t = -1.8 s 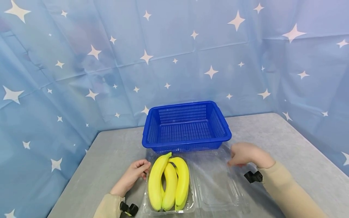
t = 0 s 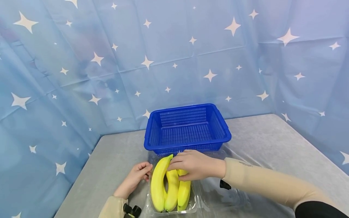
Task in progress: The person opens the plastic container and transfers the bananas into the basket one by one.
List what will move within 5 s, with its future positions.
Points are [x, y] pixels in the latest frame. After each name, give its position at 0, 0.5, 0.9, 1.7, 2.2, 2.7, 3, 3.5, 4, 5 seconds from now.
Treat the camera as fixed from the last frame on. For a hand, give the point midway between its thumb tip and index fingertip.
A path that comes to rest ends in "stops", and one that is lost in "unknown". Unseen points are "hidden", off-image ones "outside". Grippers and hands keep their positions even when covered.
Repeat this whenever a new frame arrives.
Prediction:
right hand: [177, 176] [168, 179] [167, 181] [162, 182] [161, 184] [161, 184] [160, 183] [160, 183] [161, 182] [161, 180]

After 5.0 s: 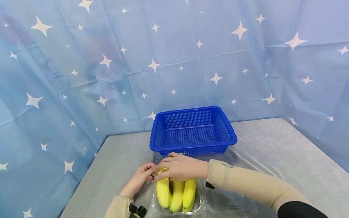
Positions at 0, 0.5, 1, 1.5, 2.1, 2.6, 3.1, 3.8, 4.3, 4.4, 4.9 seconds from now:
yellow banana: [162, 182] [164, 179] [164, 178] [164, 178] [164, 178] [163, 175] [161, 172] [161, 165] [162, 158] [163, 157] [163, 151]
right hand: [166, 181] [168, 177] [168, 177] [168, 177] [167, 177] [167, 174] [165, 170] [164, 164] [166, 159] [166, 158] [166, 153]

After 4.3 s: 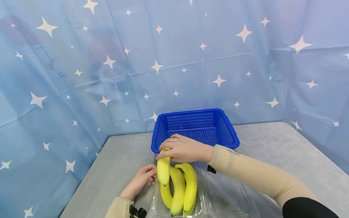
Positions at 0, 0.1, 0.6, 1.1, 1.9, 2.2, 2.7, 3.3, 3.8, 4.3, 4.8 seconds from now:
yellow banana: [164, 160] [164, 159] [165, 153] [166, 149] [166, 143] [167, 140] [167, 136] [168, 132] [166, 128] stops
right hand: [167, 160] [167, 160] [168, 154] [169, 151] [171, 144] [171, 142] [172, 137] [172, 133] [171, 130] stops

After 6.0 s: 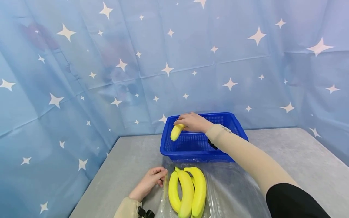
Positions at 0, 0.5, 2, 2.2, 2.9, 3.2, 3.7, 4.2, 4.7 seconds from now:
right hand: [183, 128] [184, 130] [183, 132] [183, 132] [184, 130] [184, 131] [184, 132] [185, 136] [187, 136]

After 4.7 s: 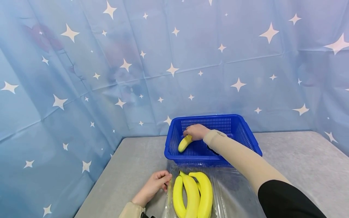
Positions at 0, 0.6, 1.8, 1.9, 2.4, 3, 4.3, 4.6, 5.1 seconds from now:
right hand: [193, 139] [193, 134] [191, 143] [191, 148] [192, 172] [192, 194] [203, 205] [208, 212] [208, 210]

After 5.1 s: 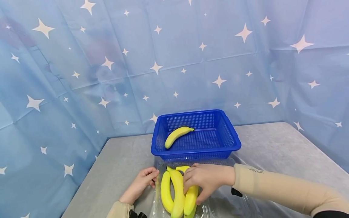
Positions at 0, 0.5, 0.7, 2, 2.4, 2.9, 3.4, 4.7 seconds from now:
yellow banana: [193, 190] [191, 188] [191, 186] [183, 179] [183, 176] [184, 176] [186, 176] [184, 171]
right hand: [194, 200] [193, 196] [193, 194] [189, 187] [187, 182] [184, 172] [181, 170] [179, 166]

